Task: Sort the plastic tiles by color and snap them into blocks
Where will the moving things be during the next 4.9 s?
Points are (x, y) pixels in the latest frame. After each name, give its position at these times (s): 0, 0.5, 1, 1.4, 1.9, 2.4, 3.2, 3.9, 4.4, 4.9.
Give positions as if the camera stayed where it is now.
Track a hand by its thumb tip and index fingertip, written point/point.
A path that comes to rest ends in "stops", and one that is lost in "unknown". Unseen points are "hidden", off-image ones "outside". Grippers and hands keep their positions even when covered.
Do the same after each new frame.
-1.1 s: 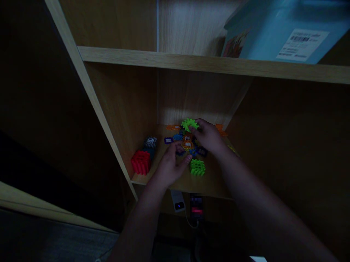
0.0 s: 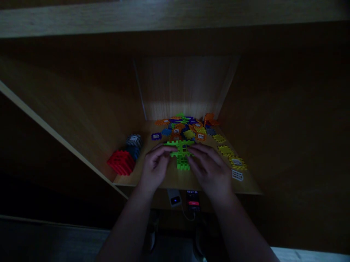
green window tile: (184, 148) (180, 151) (185, 155) (184, 157) (184, 158) (184, 157) hidden hidden hidden hidden
green window tile: (172, 147) (169, 149) (165, 144) (165, 144) (165, 145) (167, 144) (181, 156) (181, 154) (187, 154) (184, 157)
left hand: (170, 150)/(178, 153) (173, 149)/(173, 157) (159, 141)/(165, 145) (162, 142)/(166, 145) (163, 142)/(167, 146) (163, 145)/(166, 143) (181, 157)/(177, 155) (176, 151)/(173, 148) (180, 155)/(175, 143) (185, 169)/(180, 147)
right hand: (190, 157)/(184, 149) (185, 161)/(183, 157) (190, 163)/(192, 153) (190, 165)/(190, 154) (189, 166)/(190, 155) (190, 163)/(190, 153) (189, 159)/(184, 156) (184, 166)/(181, 158) (192, 162)/(195, 151) (189, 164)/(192, 151)

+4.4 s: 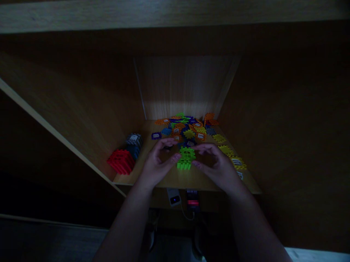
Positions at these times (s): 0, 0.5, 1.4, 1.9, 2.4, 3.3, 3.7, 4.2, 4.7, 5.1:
green window tile: hidden hidden hidden hidden hidden hidden (193, 111) (208, 119) (211, 121) (205, 111)
green window tile: hidden hidden hidden hidden hidden hidden hidden (206, 122) (208, 124) (200, 116)
left hand: (180, 154)/(175, 142) (185, 168)/(180, 147) (183, 167)/(180, 148) (186, 167)/(180, 146) (183, 159)/(180, 148) (182, 157)/(179, 147) (181, 154)/(179, 147) (181, 153)/(178, 147) (180, 153)/(178, 147) (175, 147)/(174, 142)
right hand: (192, 161)/(196, 150) (189, 164)/(192, 150) (189, 165)/(191, 151) (196, 145)/(192, 141) unknown

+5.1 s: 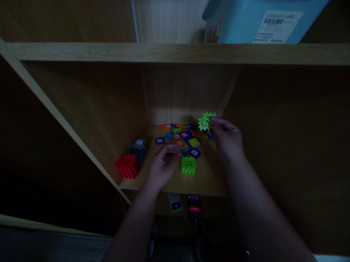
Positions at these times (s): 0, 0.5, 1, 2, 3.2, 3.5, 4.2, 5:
green window tile: (208, 119) (194, 145) (192, 156) (190, 160) (189, 161) (189, 161) (189, 161) hidden
green window tile: (204, 124) (183, 151) (180, 151) (173, 152) (173, 152) (173, 152) (179, 150) (187, 156)
left hand: (180, 153)/(178, 147) (182, 155)/(179, 145) (183, 156)/(183, 158) (168, 146)/(168, 150) (168, 146)/(170, 149) (168, 146)/(170, 150) (179, 154)/(175, 144) (182, 160)/(189, 158)
right hand: (209, 123)/(211, 121) (194, 151)/(198, 143) (201, 161)/(193, 159) (195, 168)/(197, 156) (193, 169)/(194, 156) (193, 169)/(194, 156) (194, 162)/(194, 153) (189, 164)/(190, 156)

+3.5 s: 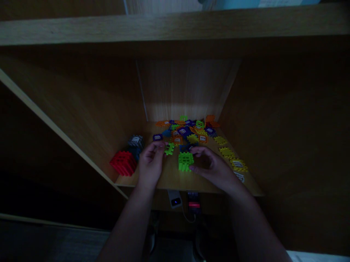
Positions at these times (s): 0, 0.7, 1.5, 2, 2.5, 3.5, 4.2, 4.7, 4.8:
green window tile: (169, 148) (175, 146) (183, 153) (189, 153) (186, 157) stops
left hand: (163, 143)/(166, 146) (174, 150)/(171, 140) (178, 157)/(185, 154) (177, 155)/(177, 143) (187, 170)/(181, 146) (186, 168)/(181, 147) (180, 154)/(174, 146) (176, 150)/(171, 146) (176, 149)/(171, 146)
right hand: (190, 166)/(192, 153) (190, 159)/(191, 149) (185, 161)/(186, 153) (195, 160)/(197, 150) (192, 163)/(192, 153) (195, 160)/(194, 151) (176, 128)/(172, 124) stops

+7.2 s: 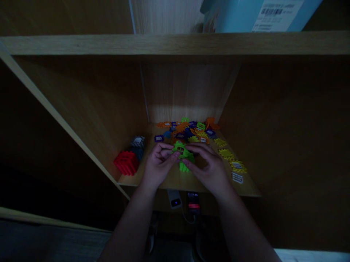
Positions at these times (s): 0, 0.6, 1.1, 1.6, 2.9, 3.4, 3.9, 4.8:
green window tile: (181, 151) (189, 154) (187, 157) stops
green window tile: (201, 126) (201, 126) (201, 126) (201, 126) (199, 126) hidden hidden (202, 118)
left hand: (180, 153)/(172, 150) (189, 169)/(178, 147) (187, 167)/(181, 148) (186, 166)/(180, 148) (180, 154)/(177, 148) (180, 155)/(178, 149) (180, 155)/(179, 151) (176, 150)/(168, 136)
right hand: (184, 160)/(184, 149) (195, 163)/(196, 150) (193, 165)/(193, 151) (193, 164)/(193, 151) (195, 130)/(193, 121) unknown

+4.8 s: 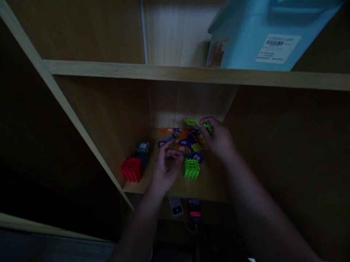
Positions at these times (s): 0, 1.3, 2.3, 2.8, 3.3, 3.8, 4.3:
green window tile: (207, 127) (196, 161) (191, 157) (194, 160) (193, 162) stops
green window tile: (192, 122) (187, 156) (184, 160) (182, 153) (182, 153) (182, 153) (185, 158)
left hand: (182, 158)/(174, 143) (182, 156)/(182, 154) (183, 159)/(180, 155) (180, 154)/(177, 151) (179, 154)/(177, 151) (178, 154)/(176, 151) (182, 158)/(179, 154)
right hand: (199, 126)/(197, 125) (203, 165)/(196, 166) (193, 167)/(194, 159) (199, 168)/(201, 156) (198, 170)/(200, 156) (199, 171)/(200, 156) (201, 167)/(201, 157)

